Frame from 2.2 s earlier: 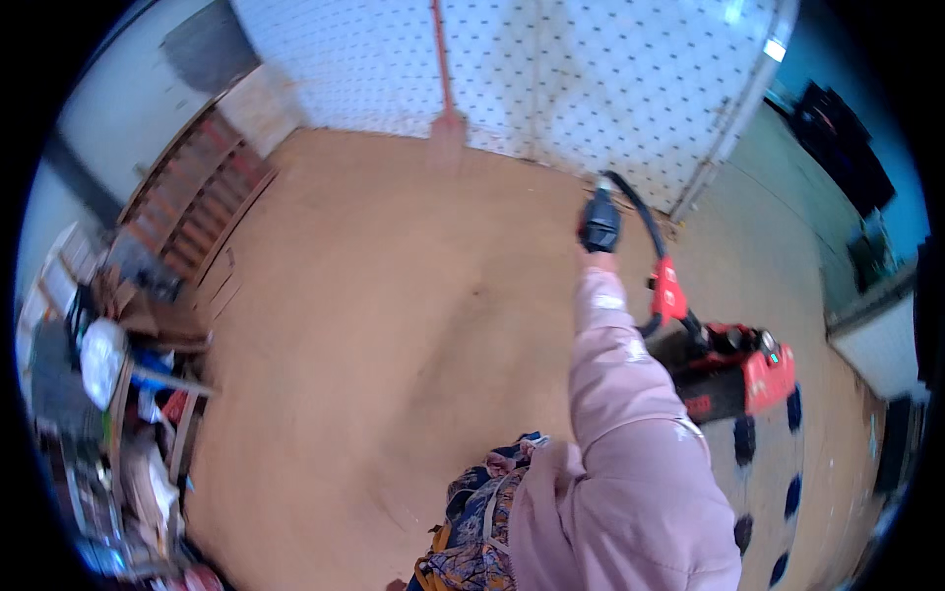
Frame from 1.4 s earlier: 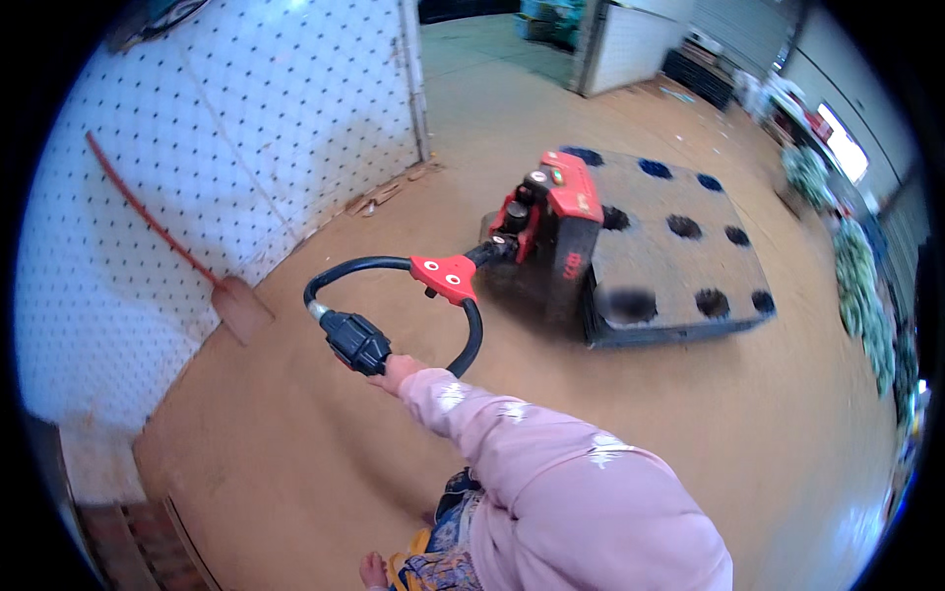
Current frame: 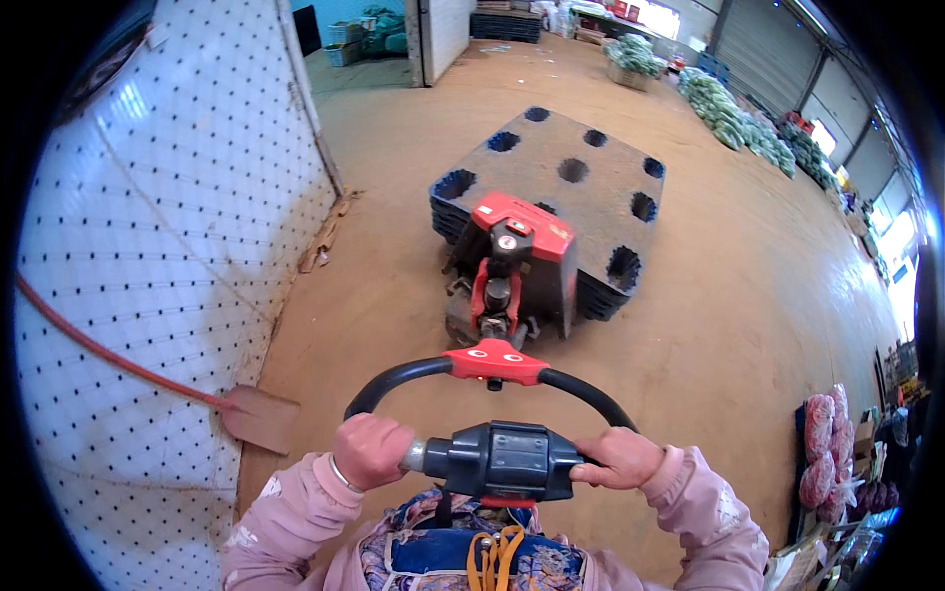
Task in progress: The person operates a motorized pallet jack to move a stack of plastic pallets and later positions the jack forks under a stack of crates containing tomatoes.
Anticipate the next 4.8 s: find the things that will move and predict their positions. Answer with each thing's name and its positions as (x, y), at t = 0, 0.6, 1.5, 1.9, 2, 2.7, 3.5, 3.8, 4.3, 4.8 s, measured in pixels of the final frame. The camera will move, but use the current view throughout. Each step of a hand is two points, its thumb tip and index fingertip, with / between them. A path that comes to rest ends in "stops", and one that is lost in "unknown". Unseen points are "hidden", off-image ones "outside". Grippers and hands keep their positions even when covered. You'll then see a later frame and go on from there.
red and black motorized pallet jack: (509, 266) (493, 286) (545, 233) (596, 203) (601, 188) (663, 131) (675, 139) (673, 127) (667, 116) (656, 112)
stack of blue plastic pallets: (565, 192) (545, 211) (577, 168) (618, 149) (618, 136) (647, 91) (671, 104) (668, 97) (666, 91) (662, 91)
left hand: (406, 445)/(398, 446) (281, 405)/(277, 402) (313, 273)/(319, 257) (390, 205)/(395, 199) (397, 189)/(402, 184) (613, 199)/(615, 198) (657, 220)/(656, 217) (657, 190)/(655, 188) (683, 177)/(681, 177) (632, 164)/(631, 161)
right hand: (569, 477)/(579, 463) (342, 479)/(370, 511) (352, 341)/(360, 385) (449, 250)/(446, 292) (456, 231)/(453, 272) (676, 219)/(679, 233) (703, 235)/(706, 243) (701, 205)/(706, 212) (714, 182)/(718, 187) (673, 172)/(677, 180)

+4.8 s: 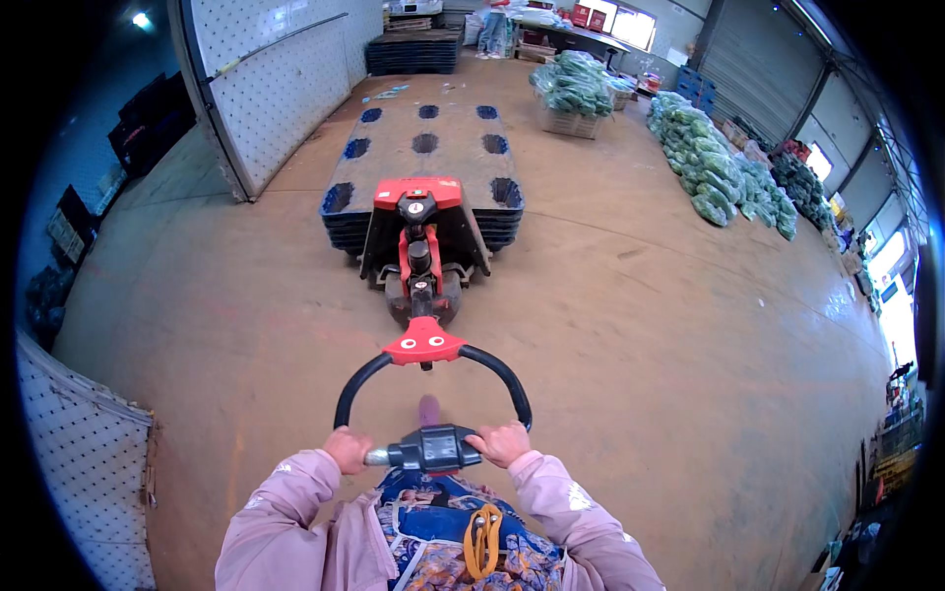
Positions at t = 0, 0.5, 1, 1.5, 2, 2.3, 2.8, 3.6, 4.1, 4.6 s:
red and black motorized pallet jack: (418, 232) (379, 158) (381, 115) (392, 98) (403, 67) (404, 60) (409, 57) (410, 43) (406, 35) (405, 33)
stack of blue plastic pallets: (424, 158) (387, 102) (392, 73) (405, 60) (410, 41) (410, 36) (421, 33) (419, 23) (421, 56) (421, 56)
left hand: (366, 461)/(365, 453) (309, 332)/(309, 328) (306, 236)/(308, 233) (314, 215)/(316, 213) (352, 143)/(354, 142) (360, 126)/(362, 124) (354, 124)/(353, 123) (374, 97)/(374, 95) (374, 83)/(375, 81) (375, 78)/(376, 77)
right hand: (469, 439)/(487, 441) (398, 320)/(418, 324) (392, 213)/(398, 221) (382, 194)/(394, 205) (408, 121)/(417, 134) (415, 106)/(422, 116) (400, 102)/(410, 114) (414, 77)/(423, 87) (416, 59)/(414, 61) (409, 60)/(407, 56)

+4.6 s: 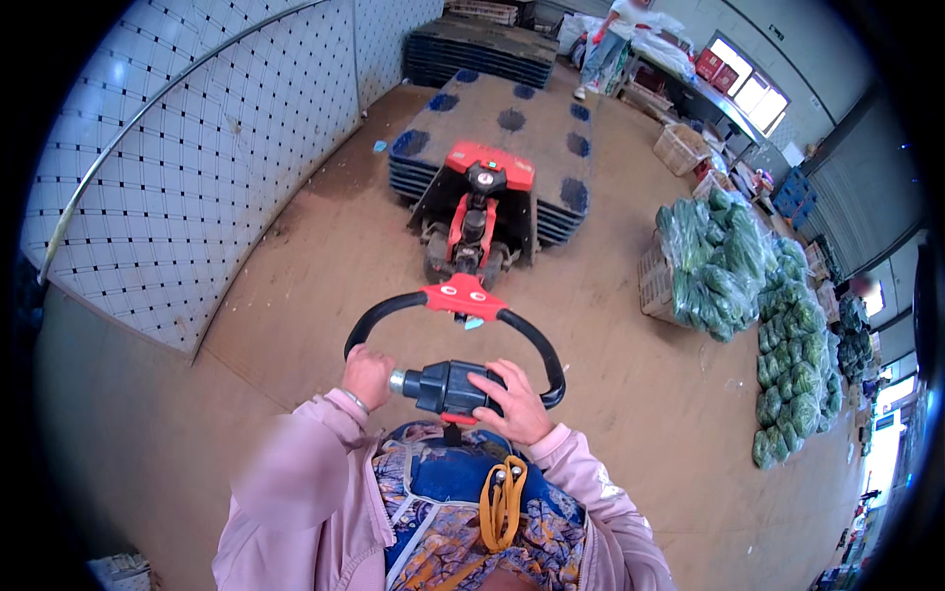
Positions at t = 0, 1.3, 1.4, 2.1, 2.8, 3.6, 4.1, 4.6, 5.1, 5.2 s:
red and black motorized pallet jack: (481, 199) (471, 227) (464, 227) (441, 296) (322, 465) outside hidden hidden hidden hidden
left hand: (383, 379)/(386, 374) (397, 370)/(393, 344) (390, 392)/(384, 368) outside outside outside unknown
right hand: (479, 413)/(474, 377) (531, 358)/(540, 345) (527, 356)/(537, 342) (443, 389)/(455, 368) (297, 489)/(310, 468) (100, 546)/(110, 539) unknown

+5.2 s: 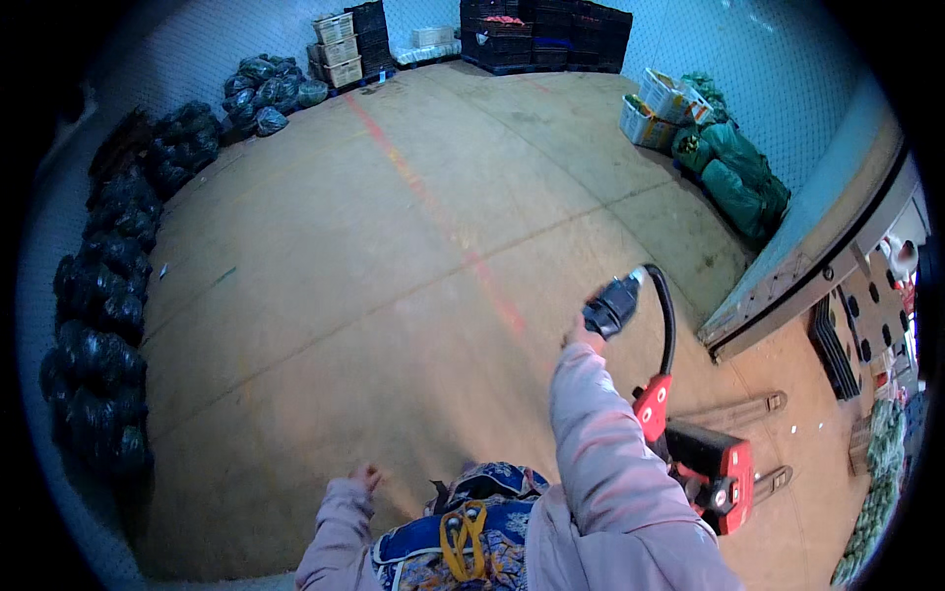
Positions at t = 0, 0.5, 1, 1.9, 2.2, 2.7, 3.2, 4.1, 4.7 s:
red and black motorized pallet jack: (709, 476) (712, 442) (697, 383) (570, 226) (537, 188) (468, 104) (446, 87) (407, 65) (372, 54)
left hand: (389, 467)/(383, 461) (336, 385)/(333, 388) (387, 221)/(387, 222) (336, 181)/(335, 184) (326, 172)/(325, 176) (299, 165)/(298, 167) (304, 126)/(303, 126) (310, 112)/(309, 113) (291, 110)/(290, 111)
right hand: (598, 316)/(598, 332) (665, 321)/(663, 336) (637, 329)/(639, 341) (548, 205)/(545, 216) (542, 146)/(551, 154) (490, 73)/(488, 84) (466, 70)/(476, 77) (414, 70)/(416, 74) (392, 48)/(393, 51)

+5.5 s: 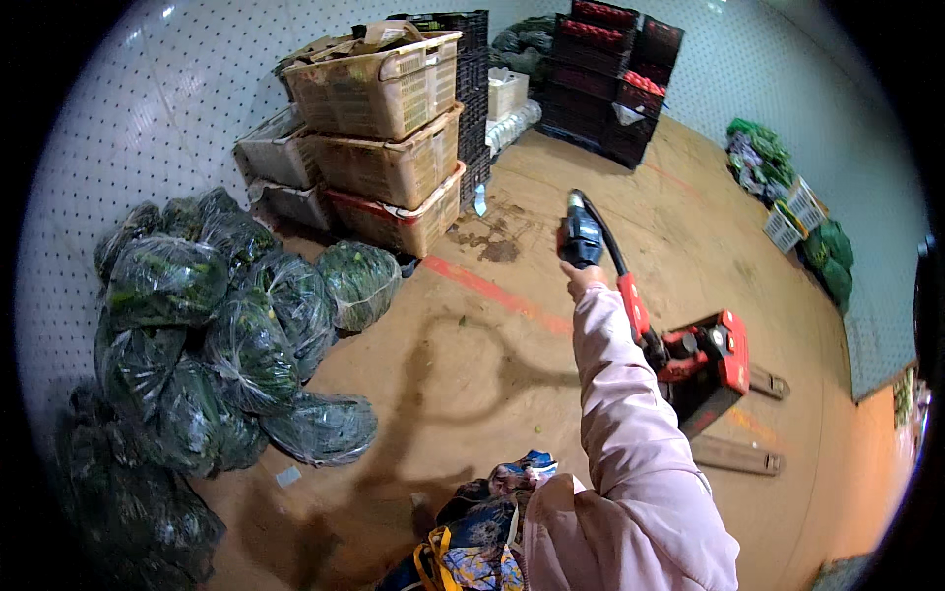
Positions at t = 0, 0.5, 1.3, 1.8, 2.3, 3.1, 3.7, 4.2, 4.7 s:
red and black motorized pallet jack: (701, 366) (618, 423) (565, 558) outside outside outside outside outside outside
left hand: (398, 552)/(399, 554) (336, 507)/(334, 503) (347, 570)/(348, 565) outside outside outside unknown
right hand: (557, 266)/(570, 280) (436, 385)/(458, 396) outside outside unknown

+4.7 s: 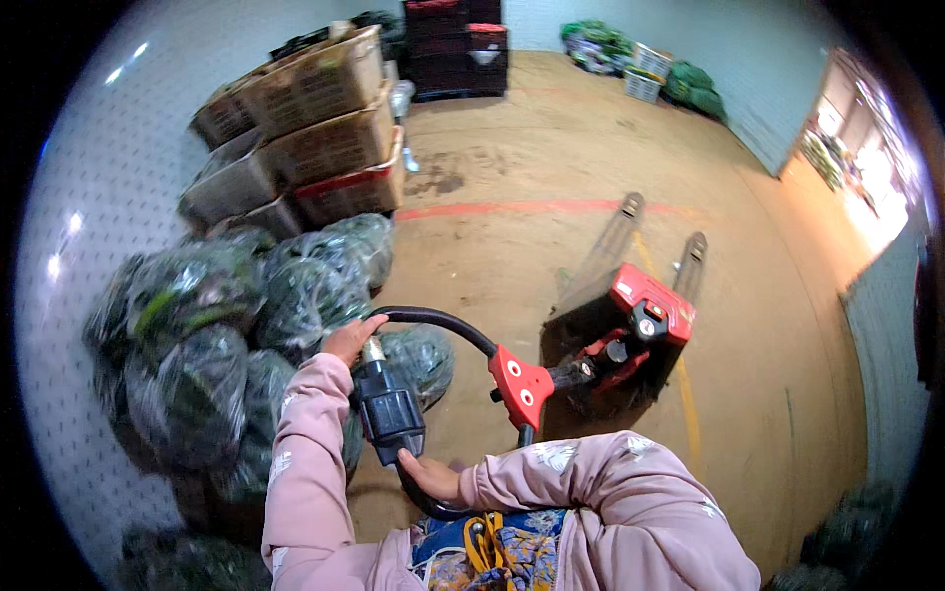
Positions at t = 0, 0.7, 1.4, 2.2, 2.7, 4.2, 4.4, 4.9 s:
red and black motorized pallet jack: (631, 332) (588, 278) (650, 281) (619, 240) (547, 194) (699, 229) (713, 210) (754, 200)
left hand: (362, 339)/(384, 319) (476, 199)/(485, 195) (492, 147)/(511, 142) (504, 152)/(510, 151) (481, 195)/(485, 193) (587, 269)/(597, 264) (624, 274)/(634, 269) (758, 306)/(766, 294)
right hand: (398, 448)/(404, 479) (431, 252)/(421, 285) (460, 189)/(442, 226) (466, 189)/(447, 222) (446, 241)/(441, 273) (736, 398)/(739, 389) (764, 376)/(764, 370) (846, 319)/(846, 337)

